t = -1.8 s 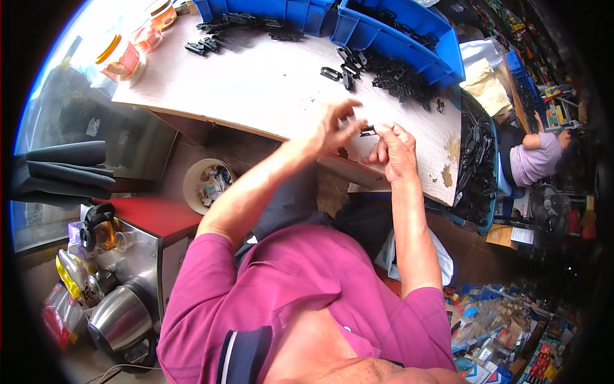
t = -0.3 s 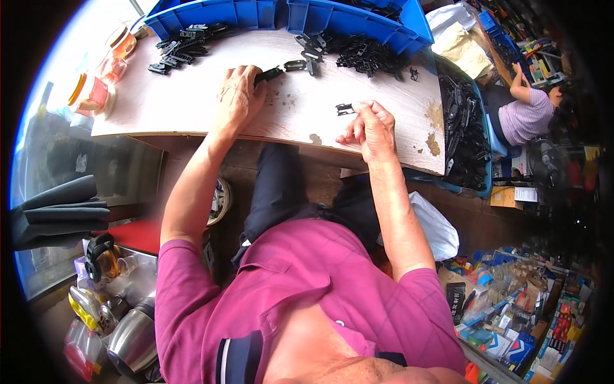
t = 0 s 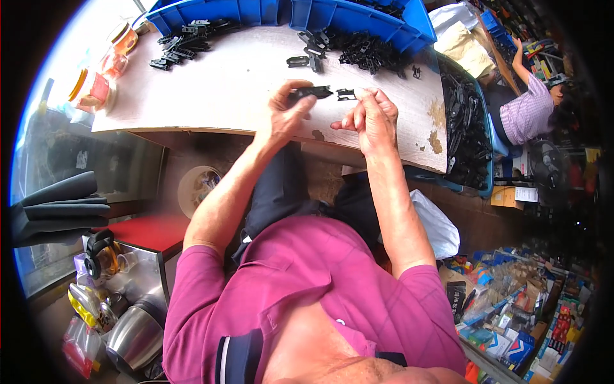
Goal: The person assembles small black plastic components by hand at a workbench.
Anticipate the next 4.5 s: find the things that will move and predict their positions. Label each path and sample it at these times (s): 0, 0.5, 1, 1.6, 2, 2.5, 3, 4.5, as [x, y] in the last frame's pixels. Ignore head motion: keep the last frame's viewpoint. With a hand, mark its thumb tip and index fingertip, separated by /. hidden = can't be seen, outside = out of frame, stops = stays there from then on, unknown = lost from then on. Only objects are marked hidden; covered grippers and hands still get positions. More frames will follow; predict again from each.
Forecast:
black plastic stapler-like body: [311, 93] [326, 103] [301, 93] [287, 81] [306, 81] [320, 96] [323, 103] hidden
small black forked clip: [346, 95] [337, 103] hidden hidden hidden hidden hidden hidden
black slotted plastic lever: [315, 62] [315, 62] [315, 62] [322, 72] [324, 100] [333, 93] [337, 102] hidden
left hand: [314, 100]/[311, 88] [329, 110]/[330, 96] [303, 93]/[301, 89] [294, 86]/[288, 76] [315, 88]/[308, 76] [320, 103]/[320, 88] [326, 104]/[325, 99] [344, 67]/[337, 71]
right hand: [360, 91]/[358, 99] [345, 98]/[347, 104] [332, 81]/[337, 83] [328, 72]/[327, 82] [335, 90]/[329, 102] [344, 84]/[343, 95] [343, 94]/[341, 103] [403, 96]/[402, 101]

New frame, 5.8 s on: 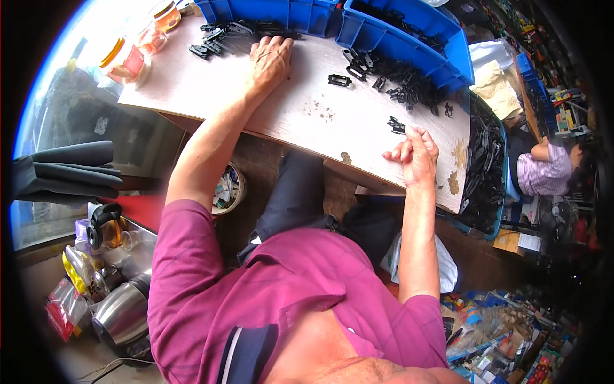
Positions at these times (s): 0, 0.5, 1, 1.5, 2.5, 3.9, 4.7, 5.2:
black plastic stapler-like body: hidden [295, 40] [291, 61] [365, 121] [320, 104] [322, 84] [338, 112] [331, 112]
small black forked clip: [398, 129] [398, 130] [399, 128] [382, 123] hidden hidden hidden hidden
black slotted plastic lever: [340, 81] [340, 81] [340, 81] [340, 81] [340, 81] [352, 104] [350, 108] [351, 110]
left hand: [286, 52]/[288, 36] [305, 46]/[291, 40] [282, 70]/[281, 59] [366, 129]/[367, 117] [327, 106]/[323, 98] [326, 88]/[322, 80] [341, 121]/[341, 107] [341, 113]/[339, 109]
right hand: [409, 129]/[409, 132] [409, 131]/[408, 132] [410, 128]/[409, 133] [397, 122]/[394, 128] [364, 104]/[371, 103] [357, 94]/[358, 102] [366, 100]/[361, 109] [357, 108]/[356, 117]

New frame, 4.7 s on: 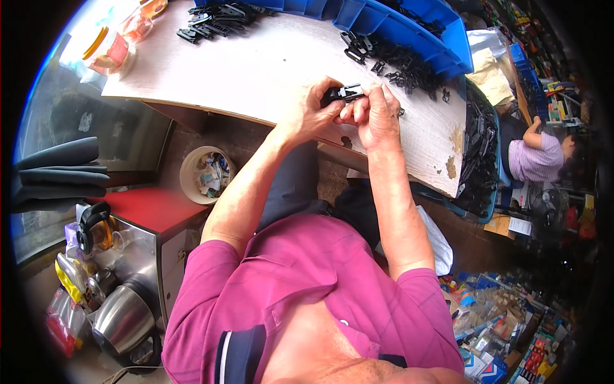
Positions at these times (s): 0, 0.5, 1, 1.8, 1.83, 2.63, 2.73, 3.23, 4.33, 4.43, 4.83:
black plastic stapler-like body: [338, 95] [331, 94] [367, 115] hidden hidden hidden hidden hidden hidden hidden hidden
small black forked clip: [400, 111] [400, 111] [400, 111] [397, 102] [396, 105] [400, 122] [400, 122] [400, 122] [395, 109] [394, 108] [385, 112]
black plastic stapler-like body: hidden hidden hidden hidden hidden hidden hidden hidden [349, 94] [366, 104] [371, 110]
left hand: [341, 103]/[341, 90] [341, 96]/[338, 91] [363, 105]/[361, 109] [389, 108]/[388, 99] [387, 110]/[386, 100] [291, 26]/[296, 11] [268, 16]/[273, 3] [292, 64]/[304, 57] [348, 101]/[344, 85] [365, 111]/[362, 98] [370, 119]/[372, 106]
right hand: [368, 83]/[362, 92] [358, 91]/[357, 100] [382, 106]/[372, 116] [488, 136]/[475, 136] [471, 126]/[460, 129] [410, 122]/[407, 120] [409, 121]/[407, 121] [410, 120]/[407, 124] [409, 110]/[405, 115] [407, 107]/[403, 112] [400, 109]/[397, 113]

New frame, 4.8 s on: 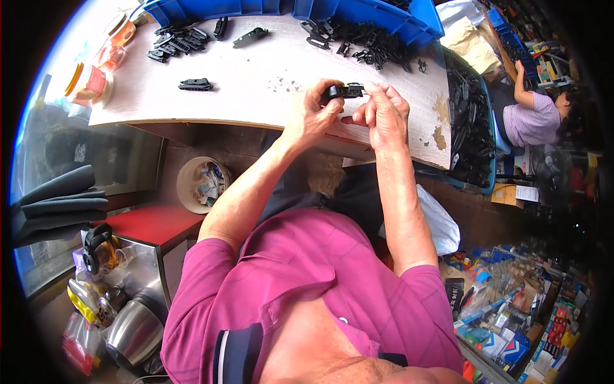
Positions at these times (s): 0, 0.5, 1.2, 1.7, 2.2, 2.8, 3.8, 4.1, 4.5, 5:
black plastic stapler-like body: [342, 92] [344, 94] [331, 96] [301, 75] [296, 60] [304, 71] [327, 88] stops
black slotted plastic lever: [318, 42] [318, 42] [318, 42] [319, 41] [316, 62] [324, 85] [335, 78] stops
left hand: [342, 102]/[342, 88] [342, 104]/[344, 88] [333, 92]/[333, 91] [307, 84]/[302, 71] [303, 65]/[297, 56] [314, 78]/[308, 65] [326, 98]/[328, 90] [325, 97]/[326, 89] [330, 95]/[329, 90] [330, 94]/[331, 90]
right hand: [370, 85]/[369, 90] [367, 89]/[367, 93] [351, 86]/[357, 92] [323, 50]/[329, 47] [320, 69]/[321, 71] [338, 78]/[336, 81] [348, 79]/[344, 78] stops

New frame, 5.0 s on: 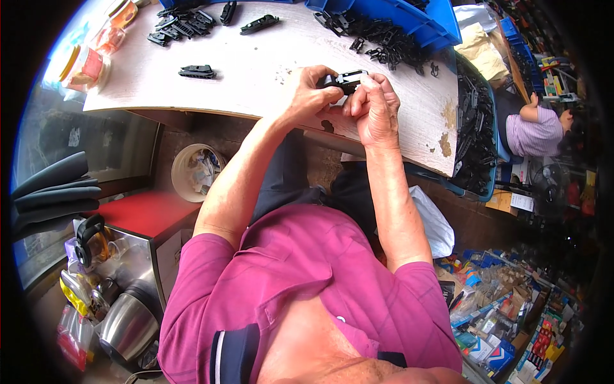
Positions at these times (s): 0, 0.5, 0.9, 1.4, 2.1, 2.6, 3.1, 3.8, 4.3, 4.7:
black plastic stapler-like body: [337, 84] [338, 87] [341, 86] [348, 86] [466, 113] hidden hidden hidden hidden hidden
black plastic stapler-like body: [197, 72] [197, 72] [197, 72] [197, 72] [197, 72] [197, 72] [197, 72] [204, 55] [193, 51] [207, 55]
small black forked clip: hidden hidden hidden hidden hidden [374, 75] [385, 104] [388, 106] stops
left hand: [339, 91]/[341, 87] [339, 97]/[339, 90] [344, 85]/[342, 84] [341, 78]/[340, 82] [350, 55]/[344, 41] [376, 82]/[370, 72] [316, 89]/[308, 71] [211, 64]/[203, 54] [199, 55]/[189, 46] [206, 61]/[197, 52]
right hand: [366, 79]/[362, 78] [367, 82]/[363, 82] [361, 82]/[357, 83] [366, 77]/[353, 97] [481, 125]/[468, 135] [433, 95]/[423, 102] [396, 102]/[393, 104] [399, 102]/[399, 108] stops

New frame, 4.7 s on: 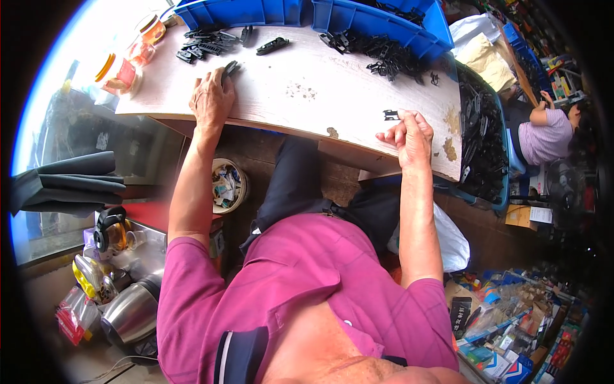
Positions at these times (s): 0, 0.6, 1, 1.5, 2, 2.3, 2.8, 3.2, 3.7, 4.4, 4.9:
black plastic stapler-like body: [228, 73] [341, 98] [348, 106] [349, 105] [349, 107] [349, 107] [321, 91] [322, 86] [306, 71] [332, 79] [343, 93]
small black forked clip: [391, 115] [375, 99] [359, 105] [360, 105] [360, 107] [359, 107] hidden hidden hidden hidden hidden
black slotted plastic lever: hidden hidden hidden hidden hidden hidden hidden [345, 44] [351, 65] [342, 93] [357, 85]
left hand: [228, 78]/[220, 70] [345, 104]/[342, 94] [349, 114]/[352, 102] [347, 114]/[348, 102] [346, 116]/[349, 103] [353, 111]/[351, 100] [328, 90]/[328, 90] [329, 95]/[323, 84] [315, 74]/[311, 69] [338, 86]/[334, 74] [345, 100]/[344, 90]
right hand: [402, 111]/[401, 117] [387, 96]/[385, 101] [368, 100]/[369, 105] [367, 100]/[371, 107] [368, 100]/[371, 107] [366, 101]/[369, 108] [363, 81]/[367, 86] [350, 44]/[356, 47] [361, 68]/[358, 74] [348, 86]/[347, 91] [373, 81]/[368, 90]

